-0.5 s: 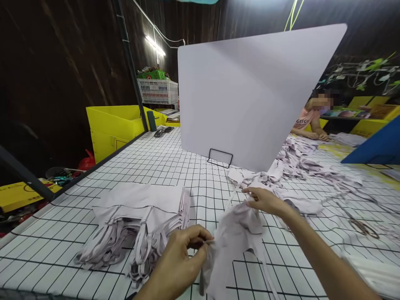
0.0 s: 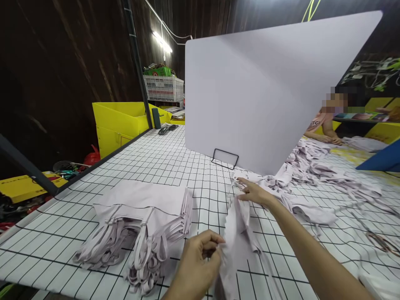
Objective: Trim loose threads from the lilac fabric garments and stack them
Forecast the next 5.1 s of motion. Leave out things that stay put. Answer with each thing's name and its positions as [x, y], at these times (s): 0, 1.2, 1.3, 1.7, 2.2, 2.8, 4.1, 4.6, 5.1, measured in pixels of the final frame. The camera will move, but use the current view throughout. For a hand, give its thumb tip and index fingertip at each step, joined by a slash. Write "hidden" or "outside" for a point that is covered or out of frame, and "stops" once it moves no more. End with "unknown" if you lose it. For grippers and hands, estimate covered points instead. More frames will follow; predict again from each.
lilac strappy garment: [236, 233] hidden outside [250, 258] [249, 251] [247, 253] [255, 259] [253, 252] [246, 245]
left hand: [224, 253]/[227, 250] outside [195, 295]/[195, 286] [205, 213]/[211, 214] [276, 264]/[278, 249] outside/[306, 267] outside outside [274, 275]/[276, 276]

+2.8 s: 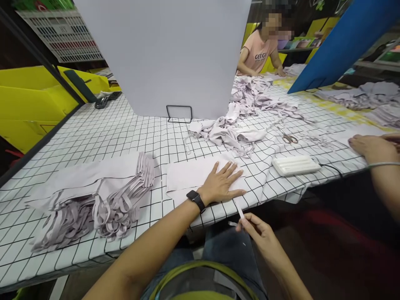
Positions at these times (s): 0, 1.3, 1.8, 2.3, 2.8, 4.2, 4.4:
left hand: [247, 193]/[243, 171] [255, 220]/[257, 220] [240, 215]/[241, 219] [221, 184]/[223, 184] [222, 176]/[223, 182] [215, 192]/[220, 187] [179, 193]/[185, 189]
right hand: [240, 218]/[238, 229] [259, 225]/[254, 237] [242, 220]/[237, 226] [239, 191]/[239, 200] [228, 171]/[232, 185] [228, 217]/[228, 217] [203, 239]/[201, 235]

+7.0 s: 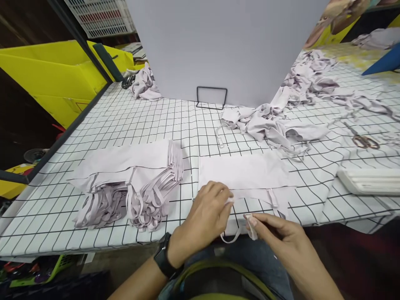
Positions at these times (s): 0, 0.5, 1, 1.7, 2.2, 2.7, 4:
lilac strappy garment: [242, 179] [243, 175] [244, 174] [244, 176] [247, 179] [248, 178] [64, 214]
left hand: [232, 203]/[236, 202] [228, 183]/[230, 187] [230, 184]/[229, 192] [219, 190]/[228, 191] [204, 169]/[206, 161] [203, 163]/[203, 161] outside
right hand: [247, 217]/[243, 219] [238, 183]/[242, 199] [233, 178]/[239, 192] [249, 185]/[249, 194] [278, 160]/[281, 162] unknown

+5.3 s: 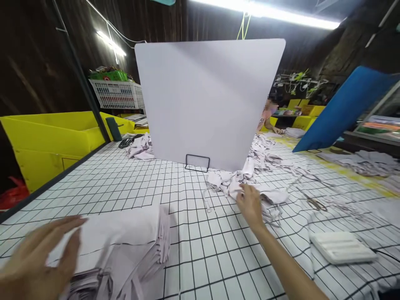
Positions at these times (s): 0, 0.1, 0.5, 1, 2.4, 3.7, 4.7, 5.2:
lilac strappy garment: [241, 190] [243, 191] [242, 244] [247, 255] [262, 250] [246, 289] [250, 274] [246, 262]
right hand: [237, 193]/[233, 192] [249, 191]/[245, 191] [246, 275]/[244, 284] [265, 245]/[265, 251] [294, 221]/[292, 217] outside/[279, 299] [305, 290]/[298, 285] [292, 263]/[286, 247]

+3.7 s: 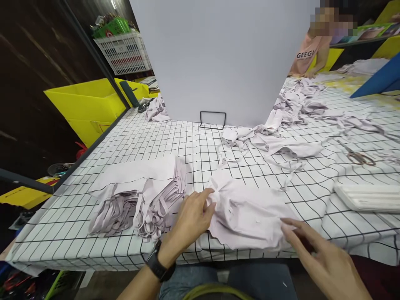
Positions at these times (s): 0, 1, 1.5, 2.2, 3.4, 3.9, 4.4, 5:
lilac strappy garment: [247, 215] [253, 207] [250, 198] [260, 202] [253, 189] [250, 191] [248, 192] [245, 196]
right hand: [280, 231]/[278, 226] [305, 221]/[299, 218] [299, 202]/[297, 192] [292, 195]/[285, 200] [278, 178]/[277, 172] [277, 177]/[275, 180] [263, 182]/[256, 179] [272, 188]/[273, 190]

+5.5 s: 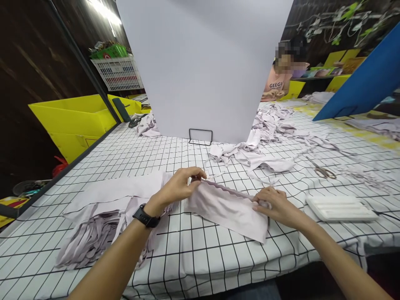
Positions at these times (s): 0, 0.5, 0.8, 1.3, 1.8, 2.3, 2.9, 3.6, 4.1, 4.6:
lilac strappy garment: [228, 209] [240, 196] [241, 179] [276, 170] [328, 181] [284, 214] [263, 202] [273, 193] hidden [274, 291]
left hand: [199, 181]/[207, 182] [194, 172]/[196, 178] [191, 160]/[195, 164] [175, 130]/[189, 130] [130, 92]/[153, 95] [133, 133]/[157, 120] [168, 165]/[162, 153] [155, 154]/[160, 141] unknown
right hand: [252, 205]/[254, 208] [287, 189]/[290, 195] [297, 183]/[299, 183] [364, 167]/[366, 155] unknown

